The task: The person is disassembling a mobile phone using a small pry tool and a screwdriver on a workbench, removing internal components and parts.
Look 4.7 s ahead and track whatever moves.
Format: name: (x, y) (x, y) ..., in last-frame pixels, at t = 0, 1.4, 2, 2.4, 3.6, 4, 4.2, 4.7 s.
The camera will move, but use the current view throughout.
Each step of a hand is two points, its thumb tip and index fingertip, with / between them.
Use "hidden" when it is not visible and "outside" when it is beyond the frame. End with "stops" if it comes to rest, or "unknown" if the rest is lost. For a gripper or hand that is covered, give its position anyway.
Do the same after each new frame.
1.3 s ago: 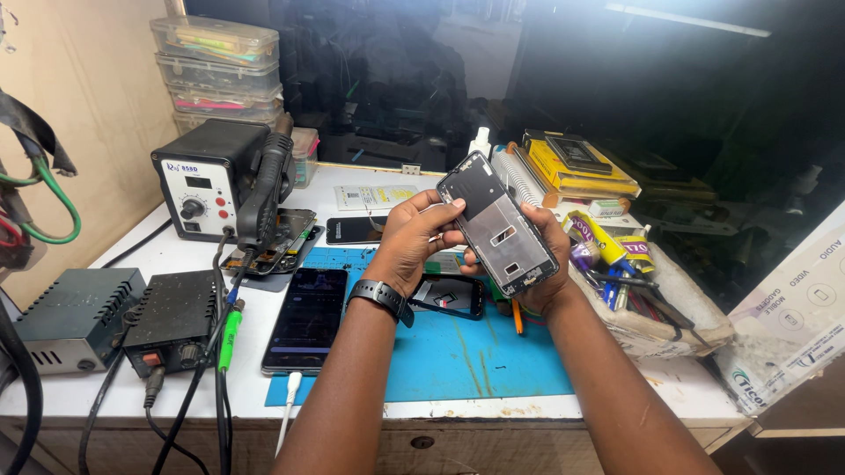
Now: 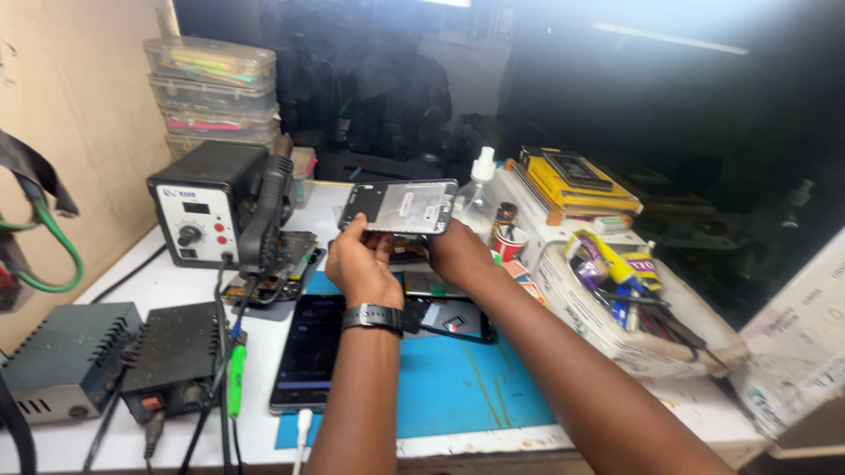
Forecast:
black and silver phone midframe: (400, 207) (433, 258) (445, 355) (440, 363) (441, 384) (449, 399) (452, 399) (449, 410)
copper and black precision screwdriver: hidden (554, 278) (542, 323) (557, 349) (568, 417) (570, 421) (571, 418) (462, 323)
black phone rear housing: (449, 319) (449, 319) (449, 319) (449, 319) (449, 319) (449, 319) (449, 319) (423, 305)
left hand: (359, 216)/(359, 216) (401, 225)/(405, 225) (429, 310)/(407, 304) (442, 346)/(381, 303) (416, 353)/(379, 327) (428, 362)/(398, 329) (428, 365)/(399, 334) (424, 364)/(397, 340)
right hand: (431, 247)/(430, 236) (537, 278)/(531, 260) (522, 304)/(524, 294) (528, 334)/(529, 325) (539, 402)/(541, 402) (540, 404)/(541, 405) (541, 401)/(541, 400) (444, 341)/(451, 311)

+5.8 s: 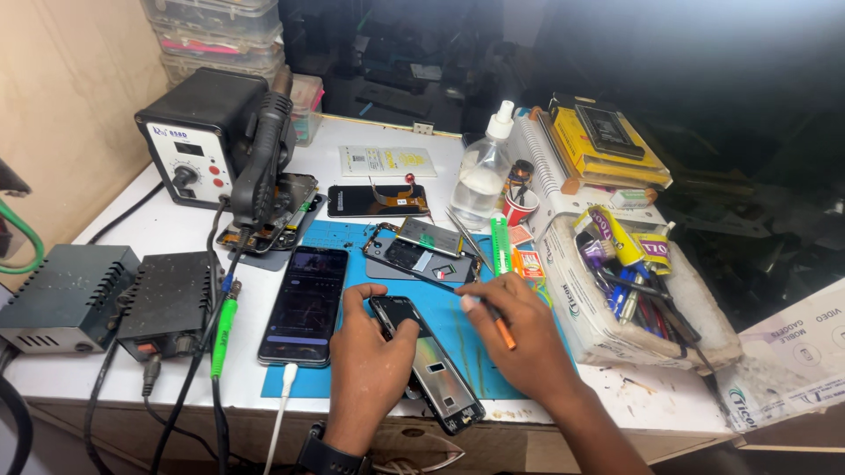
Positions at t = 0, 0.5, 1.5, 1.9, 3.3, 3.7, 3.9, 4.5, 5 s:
black and silver phone midframe: (426, 363) (430, 360) (428, 348) stops
copper and black precision screwdriver: (498, 321) (464, 283) (544, 404) (546, 414) (546, 420) (538, 427) (545, 424) (545, 426) (533, 416)
right hand: (468, 301)/(461, 291) (440, 273)/(446, 263) (512, 393)/(511, 394) (515, 400)/(517, 400) (517, 399)/(516, 401) (508, 395)/(511, 406) (521, 392)/(518, 401) (516, 403)/(516, 406) (505, 398)/(507, 400)

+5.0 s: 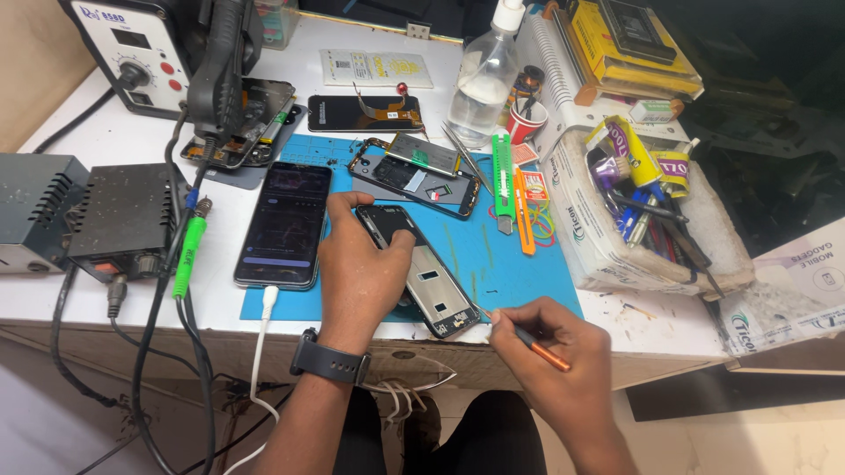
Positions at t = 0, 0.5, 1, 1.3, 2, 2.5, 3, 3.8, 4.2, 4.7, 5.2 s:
copper and black precision screwdriver: (528, 340) (533, 347) (525, 343) (532, 353) (517, 333) (547, 316) (506, 307) (541, 320) (544, 285) (526, 340) (523, 338)
right hand: (499, 323)/(501, 325) (499, 323)/(500, 324) (493, 321)/(496, 320) (501, 332)/(501, 329) (491, 317)/(493, 318) (507, 307)/(504, 289) (472, 297)/(481, 292) (498, 310)/(504, 292) (513, 261)/(508, 243) (496, 320)/(496, 320) (496, 318)/(498, 318)

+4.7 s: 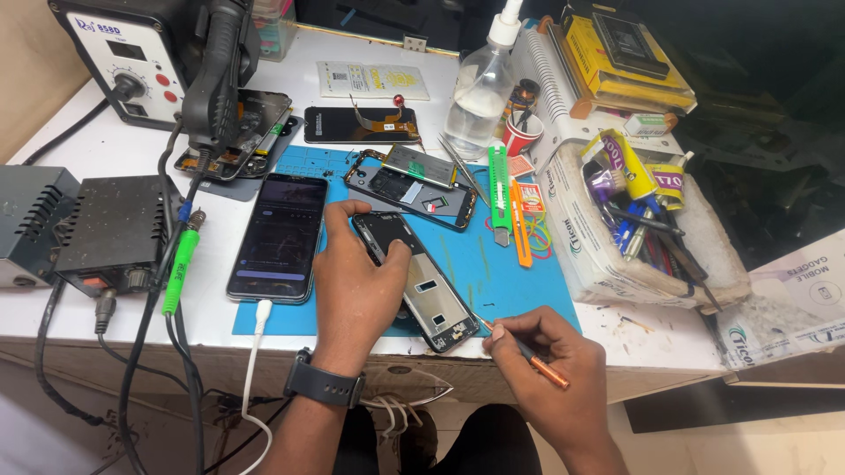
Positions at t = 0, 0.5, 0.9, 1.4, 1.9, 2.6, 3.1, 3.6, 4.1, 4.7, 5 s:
copper and black precision screwdriver: (527, 354) (525, 351) (508, 343) (520, 359) (521, 354) (522, 356) (514, 343) (524, 352) stops
right hand: (497, 333)/(497, 333) (497, 331)/(499, 331) (488, 331)/(490, 317) (493, 340)/(497, 329) (492, 337)/(496, 325) (495, 338)/(496, 329) (486, 331)/(487, 319) (492, 328)/(495, 322) stops

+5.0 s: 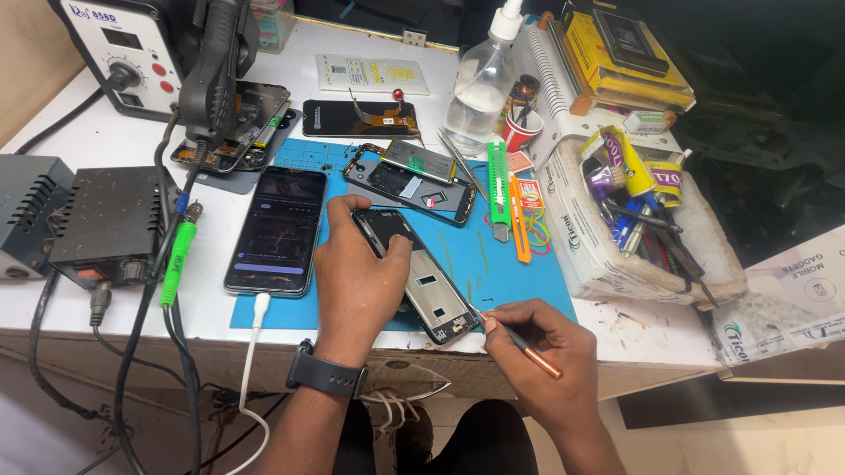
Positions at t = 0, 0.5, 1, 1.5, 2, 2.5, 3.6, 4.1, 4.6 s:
copper and black precision screwdriver: (518, 343) (529, 344) (510, 322) (497, 312) (514, 333) (500, 316) (511, 327) (493, 310) (497, 316)
right hand: (489, 326)/(490, 320) (496, 329)/(496, 323) (480, 312)/(480, 304) (468, 301)/(470, 293) (484, 317)/(487, 311) (472, 305)/(475, 298) (485, 316)/(484, 311) (467, 300)/(469, 295) (472, 306)/(475, 301)

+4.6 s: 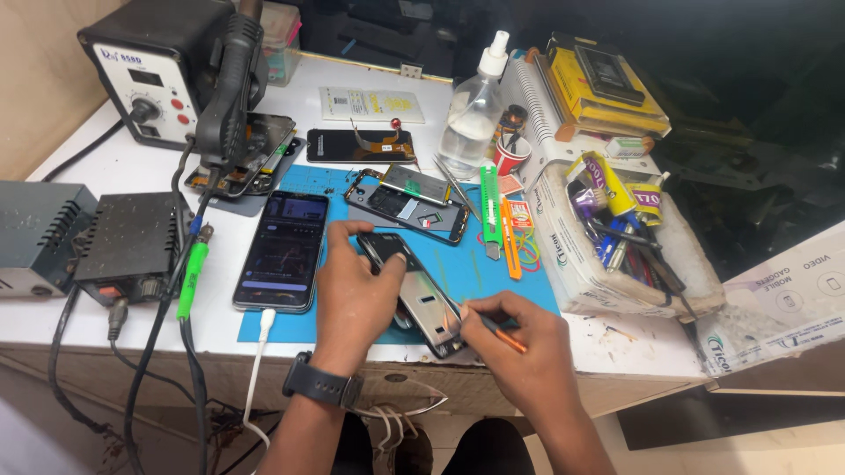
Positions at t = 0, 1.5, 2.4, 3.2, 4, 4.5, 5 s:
black and silver phone midframe: (413, 294) (428, 309) stops
copper and black precision screwdriver: (490, 326) (510, 350) (479, 309) (478, 306) (511, 350) (483, 314) (496, 328)
right hand: (466, 317)/(469, 312) (484, 341)/(486, 332) (457, 302)/(459, 297) (457, 300)/(460, 296) (483, 337)/(488, 334) (461, 307)/(465, 303) (470, 316)/(473, 311)

